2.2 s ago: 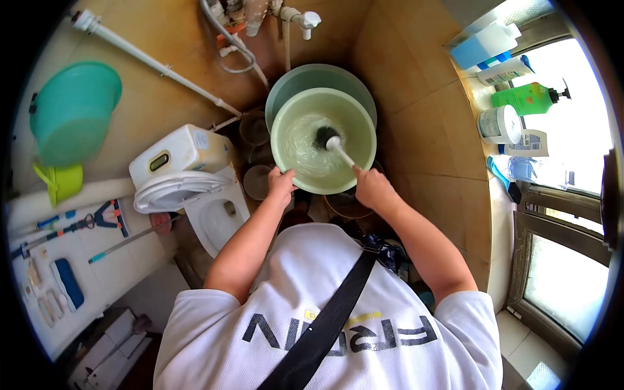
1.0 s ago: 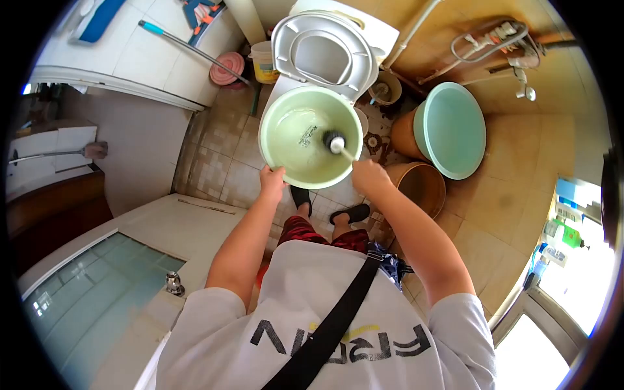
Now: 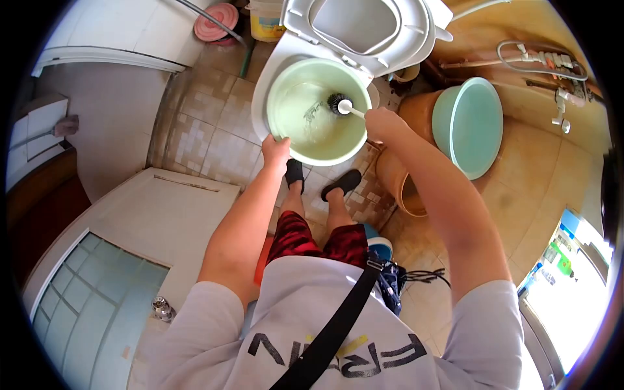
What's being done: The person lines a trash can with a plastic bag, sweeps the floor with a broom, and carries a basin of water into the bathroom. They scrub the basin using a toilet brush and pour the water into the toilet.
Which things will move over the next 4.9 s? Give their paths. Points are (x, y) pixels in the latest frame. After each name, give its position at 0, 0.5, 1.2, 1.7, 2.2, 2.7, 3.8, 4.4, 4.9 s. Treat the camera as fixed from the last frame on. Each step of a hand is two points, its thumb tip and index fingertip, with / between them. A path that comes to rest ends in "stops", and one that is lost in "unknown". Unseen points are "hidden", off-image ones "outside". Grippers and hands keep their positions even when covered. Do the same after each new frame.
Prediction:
white toilet brush with black bristles: (350, 109) (345, 107) (308, 129) (309, 140) (337, 136) (351, 102) (335, 141) (331, 142) (345, 143)
left hand: (287, 139)/(284, 134) (290, 141)/(288, 138) (298, 146)/(295, 140) (295, 149)/(292, 142) stops
right hand: (375, 131)/(371, 125) (368, 129)/(365, 126) (342, 165)/(343, 156) (342, 178)/(340, 161) (359, 166)/(359, 160) (383, 120)/(377, 115) (359, 137)/(349, 138) (355, 135)/(350, 138) (371, 138)/(363, 142)

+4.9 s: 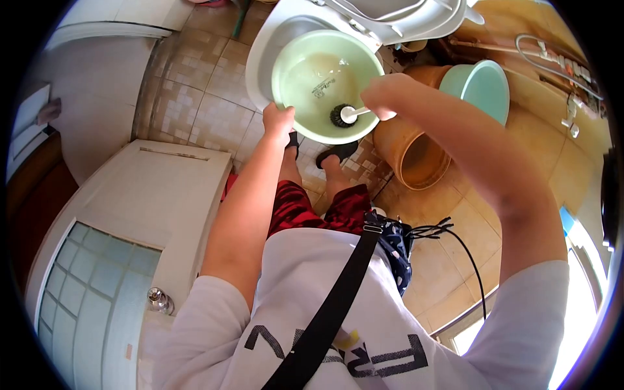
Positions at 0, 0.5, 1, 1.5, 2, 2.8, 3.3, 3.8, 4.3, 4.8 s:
light green plastic basin: (328, 87) (328, 91) (336, 89) (341, 89) (339, 89) (340, 91) (350, 115) (336, 110) (302, 96) (272, 57)
white toilet brush with black bristles: (355, 113) (346, 70) (321, 95) (330, 112) (350, 74) (329, 79) (360, 92) (333, 75) (338, 58) (299, 99)
left hand: (293, 112)/(290, 106) (292, 117)/(288, 111) (301, 115)/(298, 109) (304, 113)/(301, 109) (305, 113)/(302, 108) (303, 115)/(300, 108) (306, 128)/(307, 121) (288, 126)/(289, 120) (262, 114)/(262, 108) (242, 93)/(238, 91)
right hand: (385, 111)/(374, 113) (374, 85)/(365, 77) (351, 124)/(346, 108) (359, 144)/(348, 126) (375, 101)/(367, 95) (375, 68)/(366, 65) (396, 86)/(382, 85) (376, 66)/(360, 64) (383, 62)/(365, 55) (322, 133)/(326, 130)

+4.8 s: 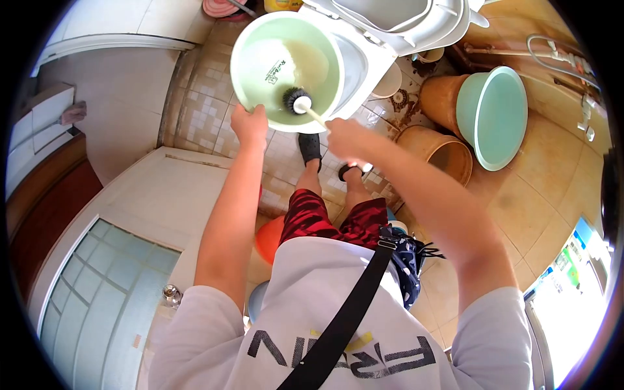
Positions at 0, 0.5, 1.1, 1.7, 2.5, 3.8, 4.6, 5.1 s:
light green plastic basin: (288, 72) (308, 95) (350, 107) (342, 98) (309, 57) (338, 94) (356, 102) (356, 102)
white toilet brush with black bristles: (312, 113) (340, 101) (375, 131) (374, 101) (338, 112) (373, 125) (384, 104) (376, 100)
left hand: (260, 107)/(257, 105) (288, 137)/(284, 130) (326, 146)/(323, 137) (321, 136)/(316, 130) (286, 104)/(284, 104) (307, 132)/(304, 126) (328, 136)/(324, 130) (331, 138)/(327, 131)
right hand: (335, 146)/(339, 143) (352, 142)/(357, 123) (379, 166)/(384, 151) (385, 136)/(388, 121) (348, 154)/(350, 133) (382, 173)/(389, 151) (401, 140)/(398, 123) (392, 132)/(389, 116)

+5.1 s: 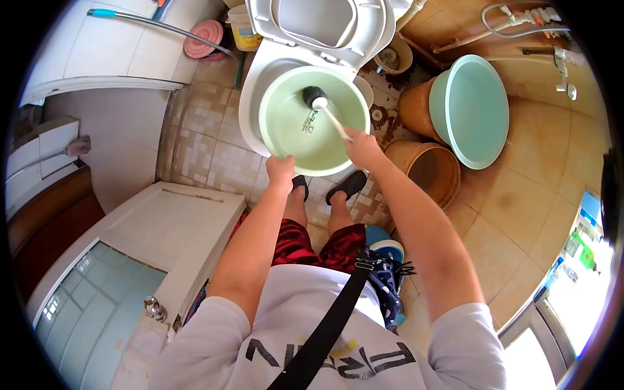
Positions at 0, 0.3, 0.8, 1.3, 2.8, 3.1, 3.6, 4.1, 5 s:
light green plastic basin: (314, 121) (313, 119) (312, 121) (320, 118) (332, 119) (331, 116) (335, 119) (332, 115) (317, 117)
white toilet brush with black bristles: (329, 114) (323, 111) (346, 126) (345, 139) (349, 139) (346, 106) (357, 112) (355, 130) (349, 144)
left hand: (293, 158)/(291, 153) (291, 155)/(288, 149) (284, 154)/(282, 149) (288, 151)/(283, 152) (295, 123)/(288, 117) (294, 127)/(286, 116) (299, 127)/(293, 111) (293, 115)/(286, 105) (270, 119)/(265, 107)
right hand: (348, 142)/(346, 128) (343, 147)/(342, 130) (367, 159)/(366, 143) (355, 175)/(359, 159) (360, 168)/(359, 156) (374, 148)/(367, 125) (379, 156)/(374, 136) (374, 159)/(366, 148) (377, 166)/(365, 150)

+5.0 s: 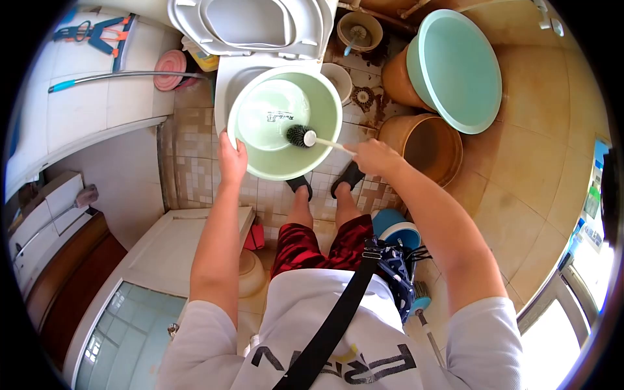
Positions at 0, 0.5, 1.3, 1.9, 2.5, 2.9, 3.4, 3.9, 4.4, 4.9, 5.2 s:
light green plastic basin: (285, 123) (292, 129) (295, 122) (297, 125) (286, 129) (296, 132) (333, 154) (395, 147) (448, 124) (488, 120) (497, 110)
white toilet brush with black bristles: (324, 142) (281, 144) (303, 163) (306, 161) (310, 104) (334, 116) (333, 179) (408, 227) (509, 180) (530, 145) (544, 151)
left hand: (238, 139)/(231, 128) (249, 143)/(241, 132) (255, 134)/(247, 120) (257, 136)/(250, 128) (247, 142)/(240, 133) (250, 137)/(241, 134) (291, 116)/(280, 121) (343, 101)/(326, 107) (408, 82)/(388, 87) (465, 89)/(445, 93) (471, 72)/(451, 78)
right hand: (357, 158)/(343, 143) (305, 161)/(299, 152) (327, 190)/(318, 176) (338, 181)/(334, 176) (347, 124)/(336, 117) (387, 134)/(375, 125) (393, 177)/(372, 158) (457, 232)/(443, 225) (517, 194)/(508, 183) (528, 167)/(522, 157) (537, 175)/(532, 165)

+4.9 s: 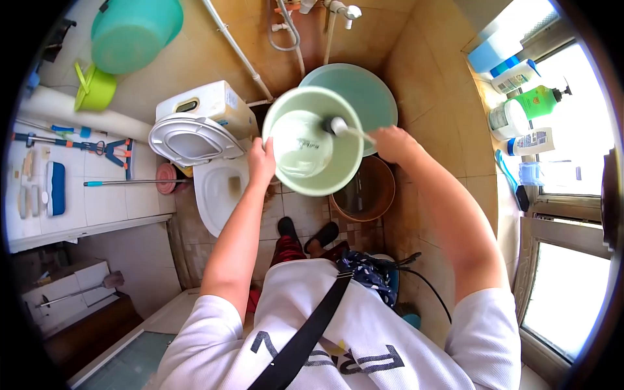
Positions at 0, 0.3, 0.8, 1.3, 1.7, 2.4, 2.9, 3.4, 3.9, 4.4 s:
light green plastic basin: (312, 141) (326, 128) (343, 90) (350, 77) (355, 78) (374, 79) (351, 79) (340, 84) (338, 80) (334, 77)
white toilet brush with black bristles: (351, 132) (366, 125) (353, 82) (351, 54) (351, 54) (335, 70) (365, 64) (372, 36) (338, 28) (372, 59)
left hand: (272, 137)/(267, 147) (279, 123)/(275, 134) (300, 98)/(302, 102) (311, 75)/(311, 79) (316, 64)/(316, 70) (335, 65)/(330, 70) (311, 63)/(312, 68) (315, 62)/(309, 64) (311, 62)/(305, 64) (306, 59)/(298, 63)
right hand: (378, 147)/(373, 144) (390, 146)/(385, 143) (376, 124)/(377, 103) (344, 15)/(358, 13) (347, 15)/(353, 9) (334, 64)/(341, 79) (373, 88)/(370, 85) (391, 48)/(391, 53) (371, 38)/(371, 42) (399, 64)/(398, 70)

